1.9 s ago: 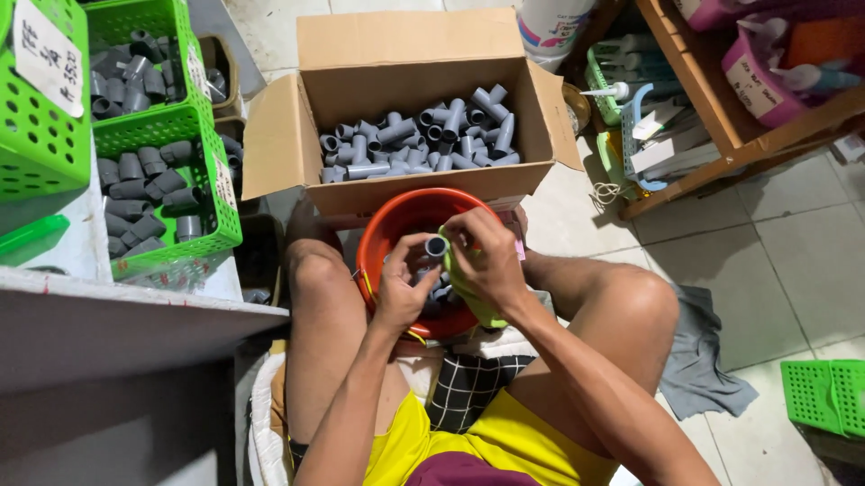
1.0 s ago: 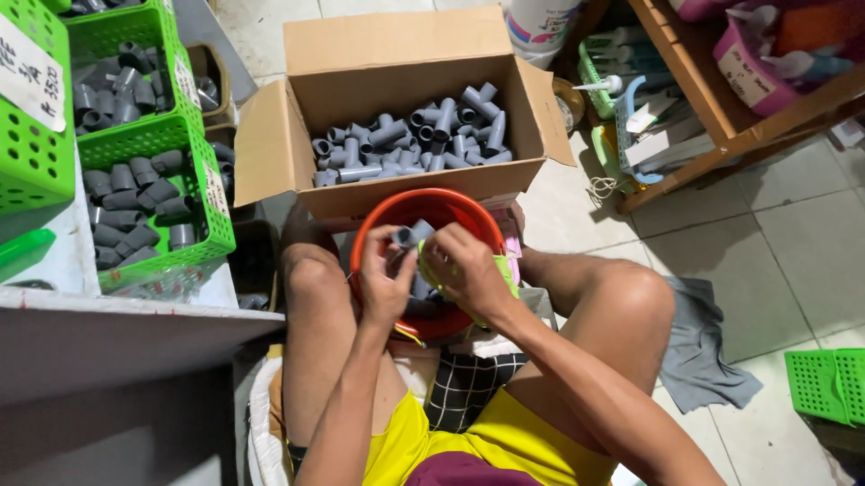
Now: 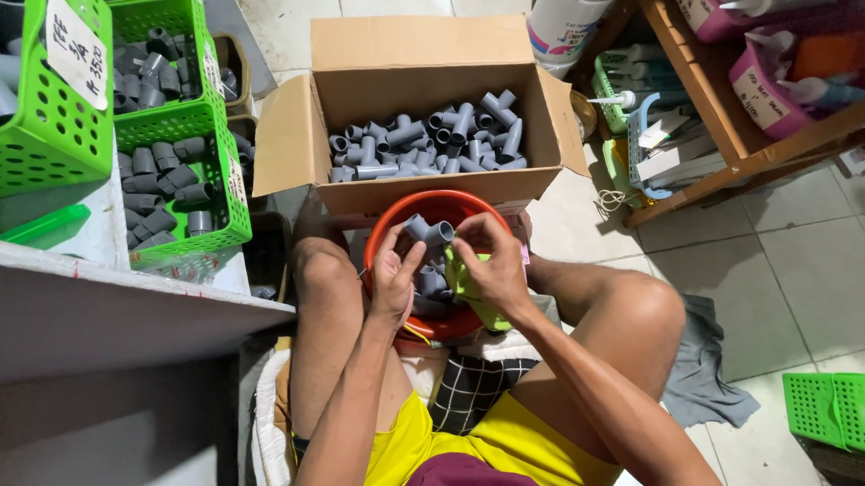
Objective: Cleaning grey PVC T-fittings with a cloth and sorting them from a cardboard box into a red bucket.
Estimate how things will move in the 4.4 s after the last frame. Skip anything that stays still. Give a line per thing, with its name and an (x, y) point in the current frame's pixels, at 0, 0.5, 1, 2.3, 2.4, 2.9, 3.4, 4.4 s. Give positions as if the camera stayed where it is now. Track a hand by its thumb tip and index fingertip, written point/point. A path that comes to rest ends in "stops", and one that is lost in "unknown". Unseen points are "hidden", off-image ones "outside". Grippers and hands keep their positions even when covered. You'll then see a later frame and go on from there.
lime green cloth: (473, 286) (473, 284) (497, 272) (480, 289) (477, 289) (479, 291) (478, 298) (492, 286)
grey PVC T-fitting: (430, 232) (425, 233) (422, 237) (430, 237) (426, 236) (420, 239) (432, 245) (445, 219)
left hand: (423, 243)/(416, 218) (423, 245)/(415, 221) (417, 246)/(411, 223) (429, 251)/(422, 224) (426, 250)/(417, 224) (422, 251)/(410, 226) (432, 254)/(430, 229) (572, 282)/(566, 273)
right hand: (453, 240)/(457, 228) (459, 237)/(459, 224) (438, 261)/(441, 244) (466, 245)/(462, 237) (452, 244)/(451, 241) (450, 264)/(442, 235) (452, 268)/(435, 254) (474, 252)/(458, 234)

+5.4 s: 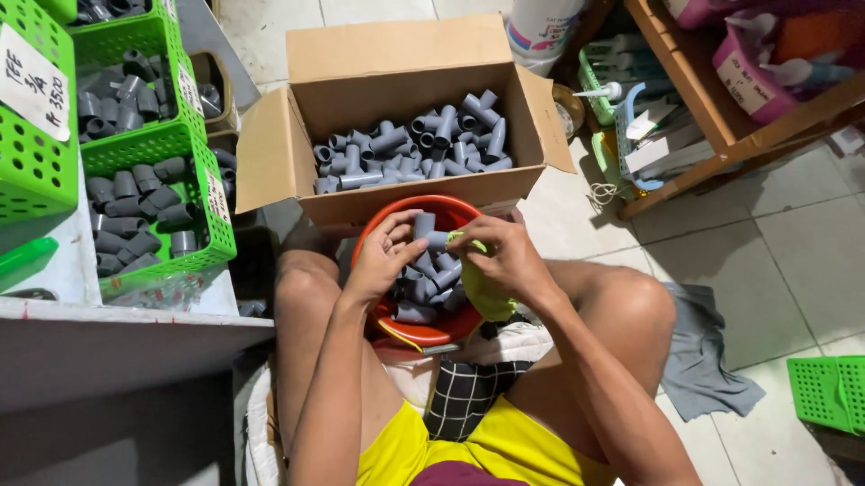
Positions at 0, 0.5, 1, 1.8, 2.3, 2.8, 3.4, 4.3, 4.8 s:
lime green cloth: (484, 285) (464, 278) (474, 282) (471, 285) (475, 280) (481, 261) (449, 240) (433, 255) (444, 255)
grey PVC T-fitting: (430, 232) (419, 226) (428, 228) (426, 231) (425, 230) (404, 218) (412, 233) (397, 241) (408, 250)
left hand: (426, 244)/(420, 208) (428, 240)/(414, 212) (433, 242)/(424, 211) (424, 244)/(421, 213) (416, 239)/(424, 223) (407, 238)/(392, 205) (413, 251)/(416, 218) (405, 249)/(401, 223) (419, 259)/(419, 233)
right hand: (464, 254)/(451, 250) (438, 243)/(439, 224) (445, 240)/(440, 223) (450, 247)/(446, 231) (459, 241)/(452, 223) (479, 223)/(475, 203) (447, 228)/(447, 200) (431, 252)/(421, 224) (444, 254)/(442, 220)

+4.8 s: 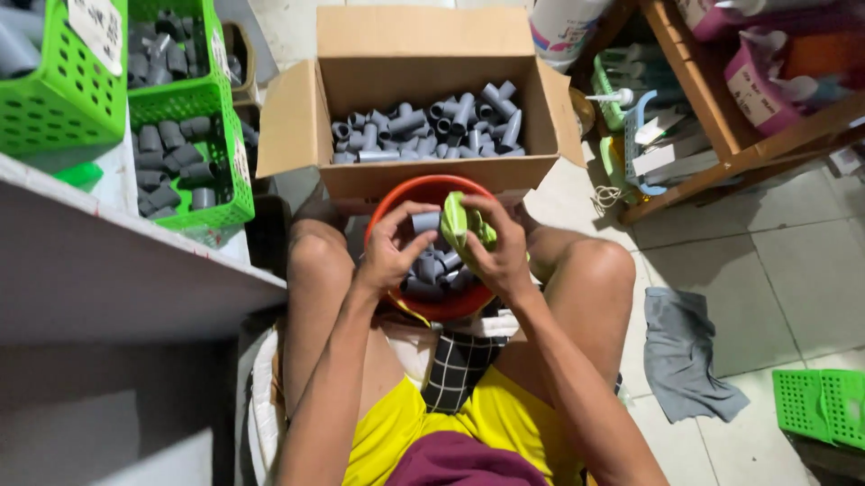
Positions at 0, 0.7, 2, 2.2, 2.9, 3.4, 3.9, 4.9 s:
lime green cloth: (462, 229) (470, 255) (474, 260) (481, 257) (523, 234) (509, 236) (524, 218) (470, 217)
grey PVC T-fitting: (430, 221) (441, 225) (443, 231) (450, 233) (384, 139) (412, 127) stops
grey PVC T-fitting: hidden hidden hidden hidden hidden hidden (424, 238) (427, 205)
left hand: (438, 233)/(439, 208) (449, 236)/(445, 212) (452, 236)/(449, 222) (457, 236)/(455, 216) (384, 165)/(369, 142) (436, 251)/(435, 234) (439, 252)/(433, 232) (408, 200)/(412, 201)
right hand: (462, 229)/(464, 196) (465, 217)/(451, 220) (466, 219)/(459, 213) (484, 211)/(476, 216) (557, 188)/(540, 193) (536, 182)/(519, 191) (564, 176)/(544, 173) (481, 201)/(474, 207)

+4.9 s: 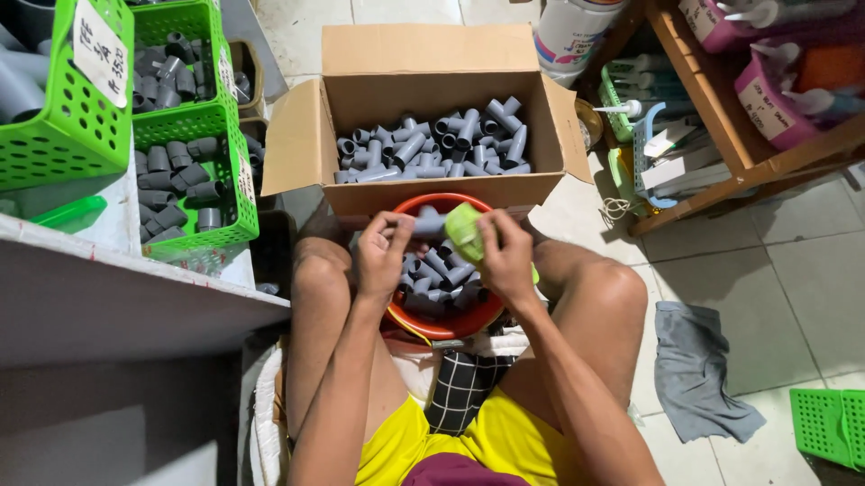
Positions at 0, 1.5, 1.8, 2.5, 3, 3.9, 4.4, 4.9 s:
lime green cloth: (470, 236) (491, 257) (479, 254) (485, 266) (476, 257) (485, 257) (494, 267) (481, 265)
grey PVC T-fitting: (427, 224) (442, 231) (438, 230) (432, 223) (443, 234) (442, 232) (441, 230) (432, 228)
left hand: (407, 220)/(412, 219) (453, 251)/(433, 209) (445, 248)/(429, 206) (439, 241)/(422, 201) (456, 252)/(441, 207) (453, 252)/(437, 207) (446, 248)/(436, 205) (438, 244)/(428, 206)
right hand: (481, 220)/(475, 226) (469, 227)/(459, 215) (458, 231)/(457, 210) (447, 247)/(446, 234) (465, 233)/(459, 223) (459, 228)/(458, 217) (454, 236)/(445, 228) (451, 241)/(441, 229)

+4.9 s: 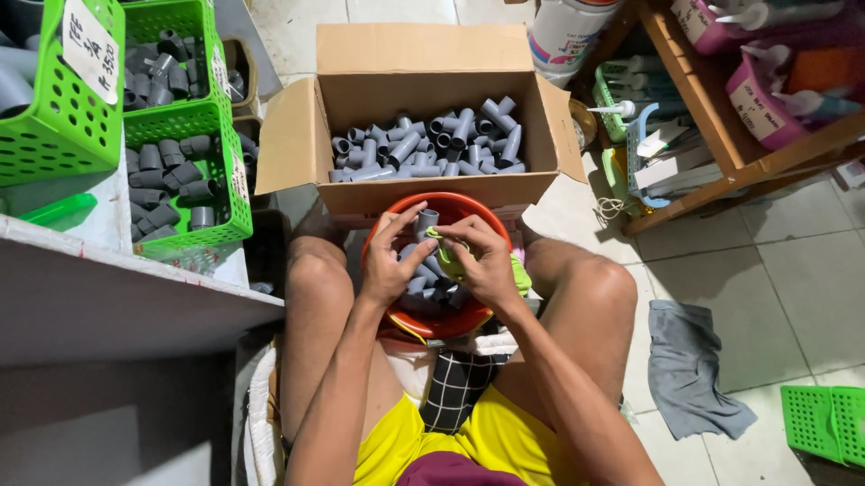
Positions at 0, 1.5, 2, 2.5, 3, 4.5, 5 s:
grey PVC T-fitting: (427, 227) (438, 233) (448, 246) (426, 228) (448, 252) (424, 224) (428, 229)
left hand: (433, 243)/(423, 205) (448, 251)/(436, 203) (456, 269)/(452, 216) (434, 245)/(422, 202) (452, 271)/(450, 224) (433, 242)/(414, 199) (438, 251)/(412, 213)
right hand: (446, 239)/(436, 228) (454, 226)/(453, 212) (461, 228)/(454, 210) (451, 233)/(448, 214) (460, 229)/(454, 208) (442, 245)/(438, 228) (444, 241)/(443, 212)

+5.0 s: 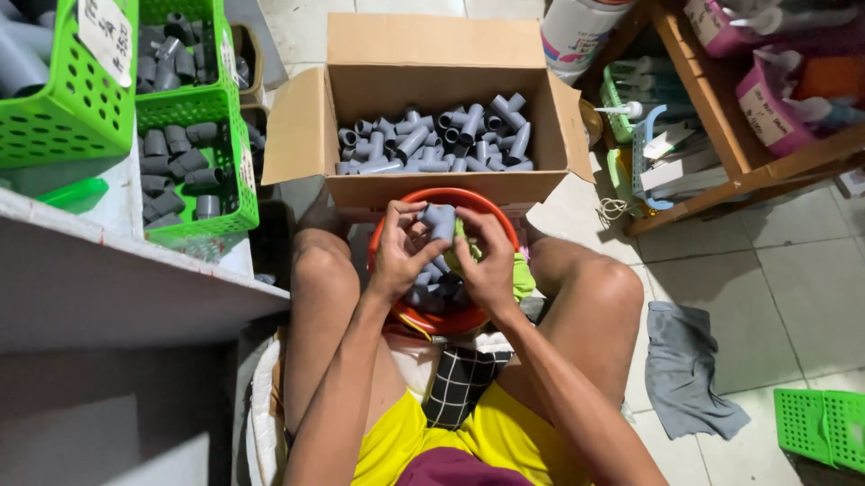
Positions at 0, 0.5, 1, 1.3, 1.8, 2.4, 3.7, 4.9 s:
lime green cloth: (487, 259) (491, 255) (493, 259) (503, 267) (489, 255) (495, 257) (489, 255) (479, 259)
left hand: (448, 245)/(423, 206) (454, 246)/(430, 213) (449, 244)/(428, 205) (441, 235)/(418, 205) (461, 256)/(434, 221) (450, 242)/(427, 218) (460, 255)/(440, 230) (454, 253)/(443, 218)
right hand: (456, 235)/(456, 206) (465, 230)/(457, 212) (463, 238)/(455, 218) (457, 243)/(449, 223) (472, 222)/(469, 201) (464, 234)/(463, 215) (470, 220)/(471, 202) (472, 216)/(478, 205)

